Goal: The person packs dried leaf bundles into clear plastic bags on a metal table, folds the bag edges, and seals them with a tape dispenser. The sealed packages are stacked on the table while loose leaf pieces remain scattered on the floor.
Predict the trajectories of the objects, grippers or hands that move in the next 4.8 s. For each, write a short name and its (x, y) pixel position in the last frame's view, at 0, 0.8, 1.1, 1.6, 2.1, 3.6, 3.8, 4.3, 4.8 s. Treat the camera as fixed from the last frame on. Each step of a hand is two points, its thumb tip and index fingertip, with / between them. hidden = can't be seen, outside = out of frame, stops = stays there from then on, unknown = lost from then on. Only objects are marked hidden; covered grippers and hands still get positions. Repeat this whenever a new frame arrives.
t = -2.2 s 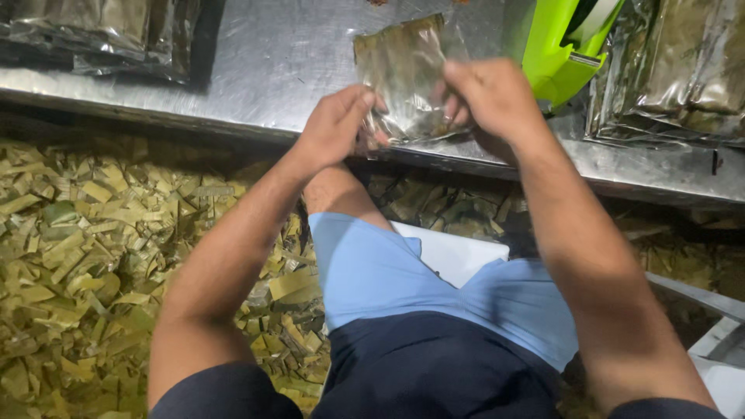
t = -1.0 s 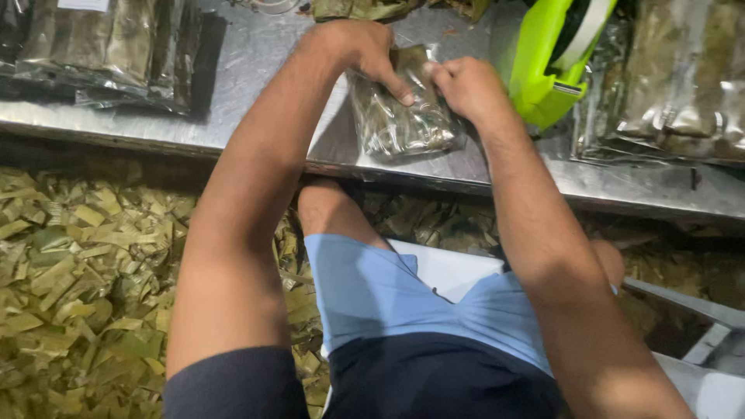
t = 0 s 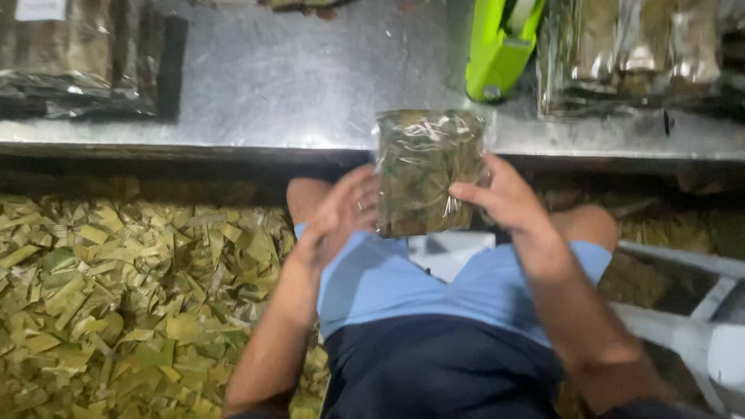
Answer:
clear bag of leaf bundles: (427, 172) (392, 153) (384, 153) (381, 143) (378, 143) (369, 136) (370, 137) (368, 162) (365, 165)
green tape dispenser: (503, 41) (503, 41) (513, 15) (438, 98) stops
left hand: (353, 215)/(376, 167) (377, 169)/(366, 143) (375, 165)/(359, 138) (375, 158)/(359, 132) (373, 148)/(355, 121) (364, 149)/(345, 127) (361, 150)/(345, 129) (358, 157)/(338, 132) (354, 164)/(337, 141)
right hand: (453, 190)/(450, 155) (477, 89)/(555, 43) (503, 35)/outside (512, 36)/(498, 52) (488, 113)/(491, 125) (483, 85)/(487, 98) (466, 145)/(468, 158) (457, 122)/(477, 127) (481, 29)/(478, 49)

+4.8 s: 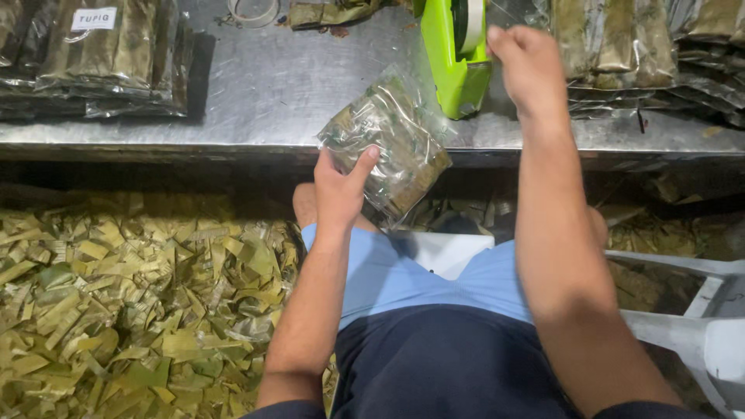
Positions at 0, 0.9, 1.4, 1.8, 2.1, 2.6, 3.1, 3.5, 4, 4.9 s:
clear bag of leaf bundles: (384, 151) (417, 144) (406, 154) (390, 155) (390, 162) (391, 177) (392, 166) (392, 177) (425, 180) (473, 156)
left hand: (375, 148)/(358, 128) (396, 137)/(378, 110) (389, 149)/(371, 132) (374, 151)/(358, 133) (372, 160)/(367, 136) (360, 170)/(369, 139) (370, 163)/(364, 129) (363, 167)/(366, 132) (381, 160)/(378, 136) (420, 185)/(436, 146)
right hand: (494, 34)/(490, 54) (503, 147)/(515, 136) (562, 37)/(563, 41) (525, 115)/(523, 127) (482, 180)/(494, 179) (453, 181)/(461, 184) (501, 195)/(514, 198) (445, 185)/(458, 190) (489, 200)/(489, 194) (517, 187)/(517, 144)

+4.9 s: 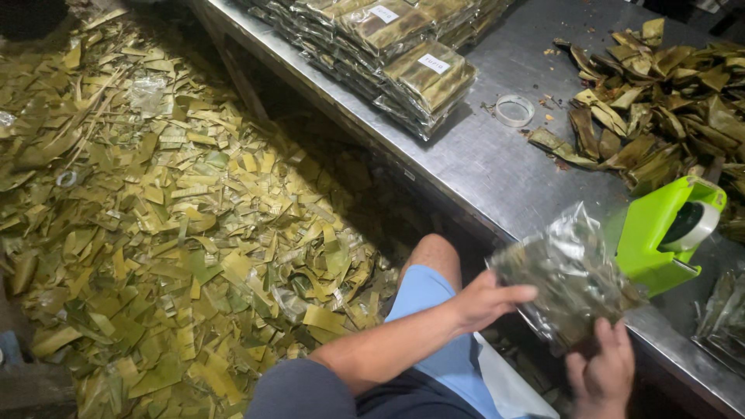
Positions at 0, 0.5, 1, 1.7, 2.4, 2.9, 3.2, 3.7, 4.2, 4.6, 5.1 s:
clear bag of leaf bundles: (567, 279) (536, 294) (544, 288) (535, 277) (551, 271) (554, 290) (592, 318) (574, 316) (540, 291) (556, 294) (545, 301)
left hand: (524, 284)/(540, 261) (479, 287)/(481, 271) (487, 281)/(481, 261) (488, 273)/(478, 252) (496, 271)/(489, 250) (494, 277)/(495, 265) (517, 304)/(520, 291) (516, 306)/(514, 298) (505, 281)/(493, 257) (497, 287)/(496, 269) (488, 297)/(490, 279)
right hand: (599, 316)/(597, 285) (693, 229)/(691, 223) (613, 227)/(606, 234) (521, 311)/(517, 324) (534, 311)/(533, 321) (528, 338)/(525, 306) (564, 304)/(566, 295) (628, 236)/(622, 246) (611, 292)/(609, 293) (556, 326)/(560, 333) (626, 247)/(629, 251)

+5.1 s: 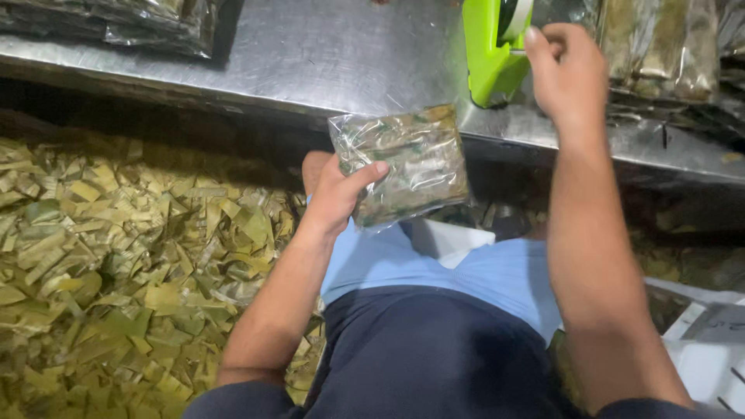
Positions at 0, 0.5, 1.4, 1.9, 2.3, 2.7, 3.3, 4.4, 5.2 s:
clear bag of leaf bundles: (402, 166) (398, 157) (306, 74) outside (478, 165) stops
left hand: (380, 176)/(384, 152) (378, 167)/(380, 142) (417, 81)/(400, 34) (428, 65)/(427, 1) (494, 244)/(489, 200) (532, 257)/(538, 220) (530, 244)/(518, 207) (473, 228)/(459, 219) (423, 243)/(412, 222)
right hand: (528, 45)/(536, 49) (504, 88)/(503, 101) (542, 185)/(537, 195) (480, 195)/(469, 198) (481, 174)/(453, 176) (517, 175)/(481, 178) (535, 183)/(500, 172) (484, 206)/(480, 206) (443, 214)/(439, 217)

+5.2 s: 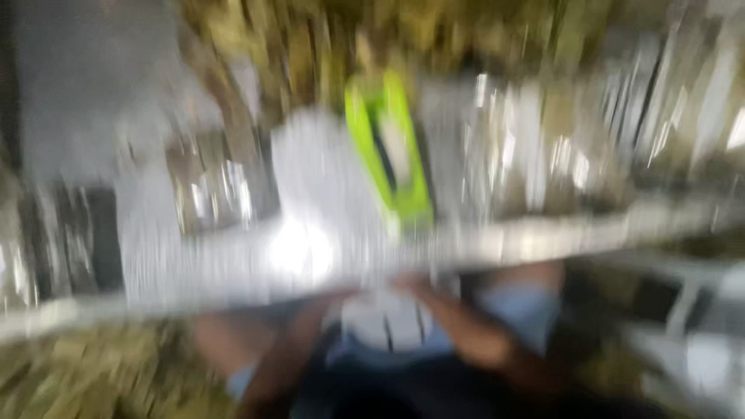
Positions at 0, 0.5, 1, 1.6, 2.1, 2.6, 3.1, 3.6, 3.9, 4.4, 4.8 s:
green tape dispenser: (389, 149) (291, 198) (334, 158) outside stops
clear bag of leaf bundles: (541, 145) (541, 145) (541, 145) (413, 147) (317, 248) (364, 284) (348, 261) (340, 238) (330, 260) (336, 248) (324, 264)
left hand: (365, 295)/(353, 273) (382, 257)/(295, 183) (394, 187)/(302, 124) (423, 171)/(432, 130) (327, 272)/(329, 246) (338, 328)/(312, 299) (337, 309)/(349, 287) (331, 328)/(343, 305) (316, 380)/(330, 374) (358, 370)/(329, 334) (272, 351)/(272, 342)
right hand: (375, 263)/(376, 263) (387, 273)/(385, 271) (419, 312)/(416, 312) (398, 336)/(394, 333) (371, 315)/(387, 260) (405, 329)/(389, 320) (397, 297)/(362, 293) (402, 311)/(374, 296) (400, 314)/(374, 299) (403, 354)/(370, 316) (306, 255)/(295, 228)

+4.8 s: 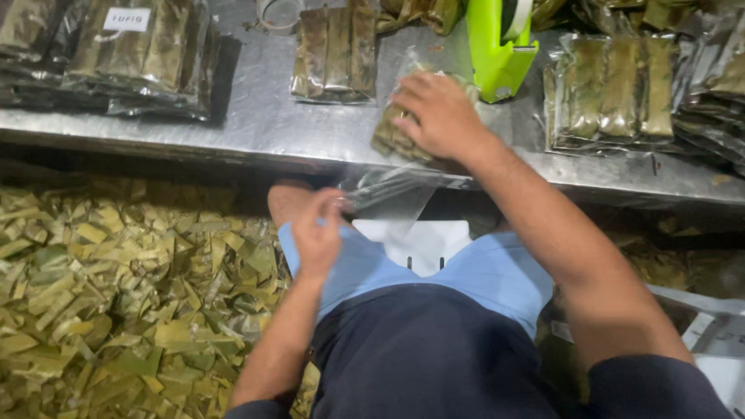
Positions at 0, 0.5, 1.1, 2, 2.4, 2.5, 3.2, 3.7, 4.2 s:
clear bag of leaf bundles: (421, 122) (417, 116) (552, 185) (489, 97) (451, 110) (452, 133) (428, 118) (427, 121) (428, 128)
left hand: (345, 205)/(346, 197) (336, 192)/(334, 190) (514, 187)/(510, 173) (471, 125)/(467, 92) (414, 204)/(437, 184) (416, 202)/(440, 179) (397, 140)/(403, 150) (390, 82)/(381, 91) (390, 116)/(387, 104)
right hand: (396, 130)/(394, 106) (403, 83)/(407, 60) (530, 176)/(534, 164) (507, 123)/(502, 91) (490, 200)/(473, 169) (485, 206)/(467, 175) (477, 124)/(466, 135) (471, 86)/(468, 110) (470, 89)/(468, 112)

